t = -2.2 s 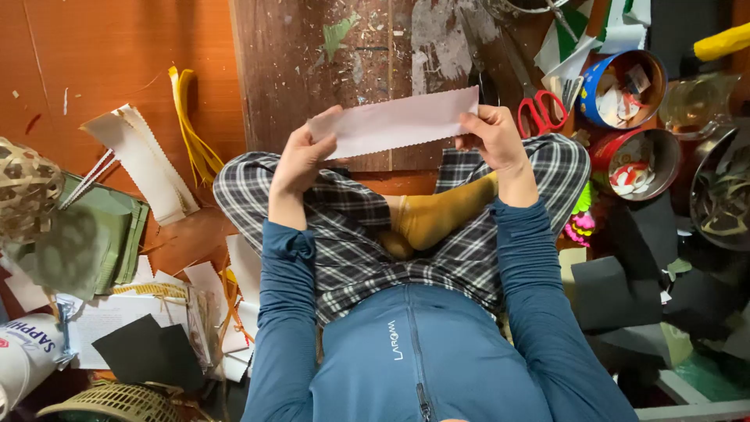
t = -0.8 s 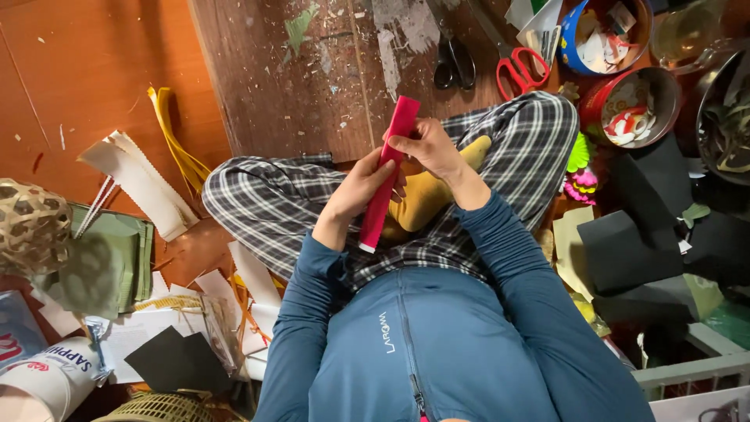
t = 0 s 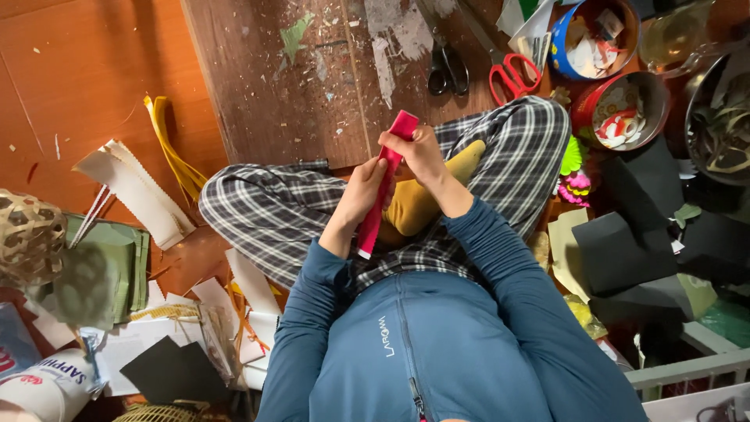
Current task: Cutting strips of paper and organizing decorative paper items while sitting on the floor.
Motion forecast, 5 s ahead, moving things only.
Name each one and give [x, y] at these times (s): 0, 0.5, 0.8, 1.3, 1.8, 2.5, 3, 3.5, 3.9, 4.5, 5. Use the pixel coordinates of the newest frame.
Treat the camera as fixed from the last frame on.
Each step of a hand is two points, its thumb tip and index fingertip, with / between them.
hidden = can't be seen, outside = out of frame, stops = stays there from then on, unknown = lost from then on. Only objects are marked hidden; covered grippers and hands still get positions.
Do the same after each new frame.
red paper strip with zigzag edge: [386, 182] [384, 173] [403, 129] [405, 119] [411, 111] [402, 75] [289, 47] [294, 131] [290, 160] [276, 179] [289, 180]
black-handled scissors: [443, 59] [443, 59] [443, 59] [443, 59] [443, 59] [443, 59] [443, 59] [432, 31] [379, 118] [307, 216] [315, 211]
left hand: [382, 160]/[394, 172] [382, 149]/[393, 160] [384, 156]/[394, 165] [384, 150]/[394, 162] [389, 146]/[396, 158] [356, 115]/[356, 115] [237, 77]/[242, 79] [251, 80]/[251, 87] [260, 109]/[261, 103] [239, 148]/[256, 151] [252, 147]/[275, 151]
right hand: [376, 134]/[386, 142] [383, 131]/[387, 135] [389, 123]/[389, 127] [377, 145]/[382, 142] [373, 137]/[379, 135] [373, 77]/[383, 78] [409, 85]/[407, 94] [428, 64]/[442, 23] [373, 99]/[379, 107] [317, 237]/[305, 163] [316, 212]/[311, 165]

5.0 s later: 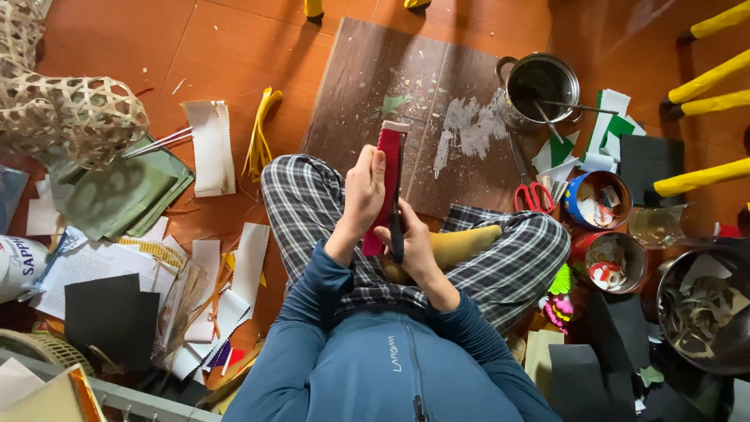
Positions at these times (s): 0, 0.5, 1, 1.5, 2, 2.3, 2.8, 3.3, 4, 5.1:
red paper strip with zigzag edge: [386, 188] [377, 185] [379, 162] [380, 156] [378, 146] [372, 157] [368, 160] [360, 155] [322, 154] [186, 195]
black-handled scissors: [396, 217] [391, 213] [389, 218] [391, 220] [388, 211] [387, 222] [384, 229] [383, 225] [389, 228] [455, 159]
left hand: [381, 151]/[386, 165] [370, 148]/[376, 168] [375, 153]/[375, 171] [372, 158]/[372, 177] [366, 168]/[377, 185] [367, 160]/[373, 179] [363, 168]/[369, 185] [358, 165]/[365, 186] [366, 143]/[367, 126] [253, 228]/[265, 227]
right hand: [373, 230]/[389, 194] [368, 238]/[383, 199] [361, 249]/[383, 195] [367, 245]/[383, 193] [370, 239]/[382, 203] [365, 250]/[381, 206] [365, 256]/[384, 206] [368, 257]/[381, 208] [393, 253]/[394, 209] [459, 173]/[457, 141]

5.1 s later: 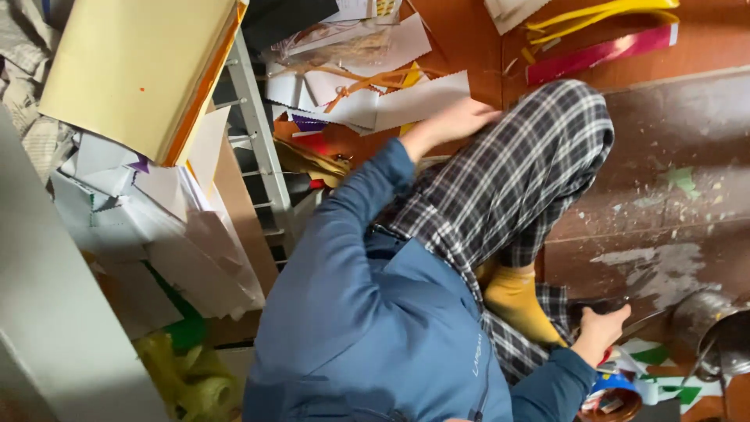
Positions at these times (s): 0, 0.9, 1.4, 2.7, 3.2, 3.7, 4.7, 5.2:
black-handled scissors: [615, 312] [600, 323] [606, 319] [611, 313] [621, 315] [619, 314] [620, 312] [611, 312]
plastic pack of colorful decorative papers: hidden [385, 35] [365, 24] [388, 24] [389, 39] [388, 34] [381, 27] outside
clear plastic bag with gold-trimmed paper: [334, 41] [368, 4] outside [350, 36] [349, 33] [335, 32] [336, 47] [346, 42]
left hand: [499, 114]/[497, 122] [364, 27]/[353, 11] outside [378, 35]/[376, 25] [361, 16]/[359, 17] [364, 23]/outside [407, 54]/[386, 34] outside
right hand: [588, 309]/[630, 303] [580, 316]/[600, 319] [589, 311]/[606, 314] [591, 306]/[607, 309] [594, 309]/[610, 310] [591, 308]/[606, 311] [593, 307]/[607, 309] [593, 302]/[606, 304]

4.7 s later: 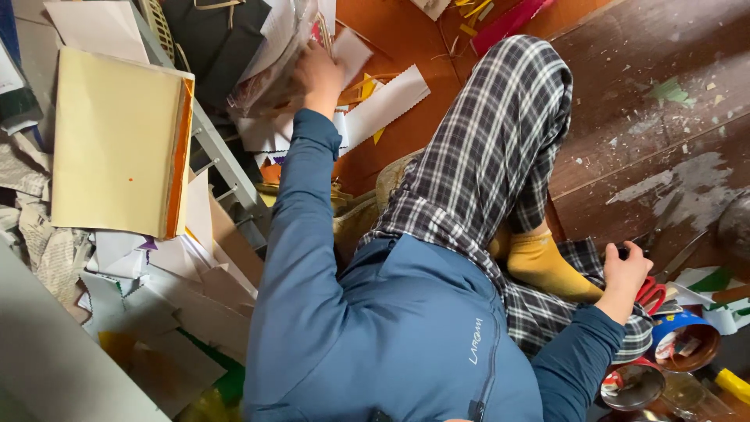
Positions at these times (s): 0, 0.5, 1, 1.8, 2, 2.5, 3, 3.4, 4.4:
black-handled scissors: [642, 240] [632, 243] [639, 237] hidden hidden hidden hidden hidden [620, 283]
plastic pack of colorful decorative papers: [299, 41] [240, 1] [374, 47] [657, 145] [698, 180] [691, 195] [675, 185] [663, 185] [663, 185]
clear plastic bag with gold-trimmed paper: [264, 76] [271, 68] [279, 60] [279, 60] [275, 10] outside [289, 7] outside [281, 62]
left hand: [338, 56]/[311, 44] outside unknown
right hand: [611, 244]/[628, 241] [610, 239]/[625, 236] [623, 231]/[638, 229] [624, 211]/[627, 209] [654, 230]/[662, 219] [658, 239]/[668, 222] [646, 234]/[628, 222] [636, 233]/[619, 223] [626, 206]/[618, 204]

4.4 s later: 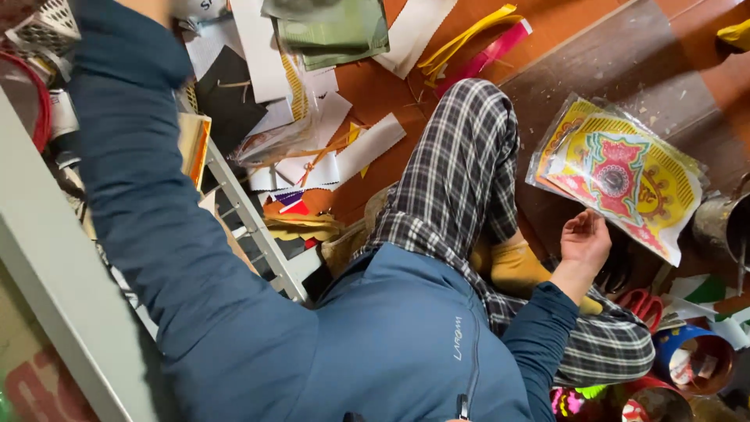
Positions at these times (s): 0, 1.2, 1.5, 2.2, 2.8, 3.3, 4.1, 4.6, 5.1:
red-handled scissors: [645, 304] [645, 304] [645, 304] [645, 304] [645, 304] [645, 304] [645, 304] [678, 346] [687, 374]
large white paper sheets: hidden [312, 107] [311, 118] [325, 107] [370, 111] stops
narrow white paper piece: [260, 49] [260, 49] [260, 49] [260, 49] [393, 125] [512, 194] [553, 160] [554, 172] [579, 163]
left hand: [292, 22]/[290, 23] [252, 88]/[248, 77] [264, 82]/[257, 84] [255, 63]/[245, 65] outside [526, 185]/[548, 176] [576, 176]/[570, 169] [595, 175]/[577, 174] [629, 155]/[609, 170]
right hand: [603, 213]/[596, 212] [566, 236]/[561, 235] [570, 235]/[561, 231] [567, 228]/[562, 226] [562, 221]/[558, 216] [527, 202]/[541, 187] [643, 307]/[644, 305] [637, 322]/[642, 315] [602, 351]/[616, 342]

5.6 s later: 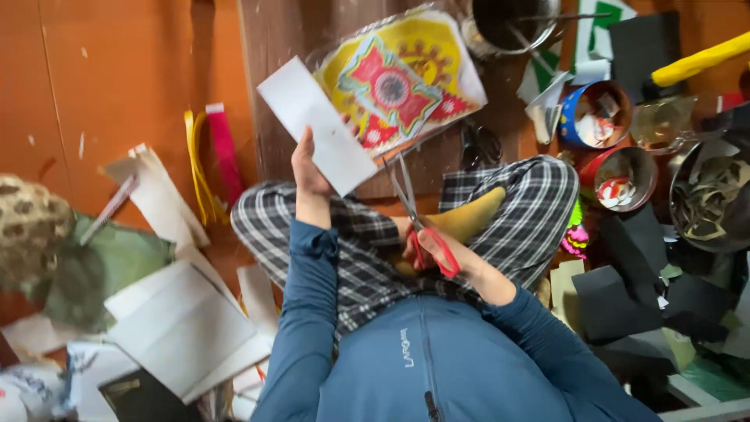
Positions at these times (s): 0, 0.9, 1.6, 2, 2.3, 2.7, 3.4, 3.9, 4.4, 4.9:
red-handled scissors: [420, 229] [392, 221] [389, 219] [389, 216] [386, 211] [384, 206] [377, 186] [376, 182] [371, 172] [370, 168]
narrow white paper piece: [316, 127] [334, 135] [332, 133] [323, 138] [334, 145] [343, 160] [355, 171] [359, 173] [354, 164] [341, 153]
left hand: [303, 125]/[335, 115] [320, 133]/[350, 122] [317, 132]/[351, 125] [300, 118]/[325, 112] [314, 123]/[346, 117] [306, 118]/[337, 112] [331, 121]/[355, 125] [332, 129]/[363, 130] [329, 117]/[347, 118] [320, 100]/[321, 107]
right hand: [417, 233]/[405, 226] [379, 233]/[379, 215] [378, 225]/[380, 223] [380, 226]/[379, 220] [375, 214]/[373, 213] [371, 215]/[368, 210] [358, 191]/[360, 187] [360, 186]/[362, 190] [356, 175]/[358, 179] [354, 186]/[361, 174]

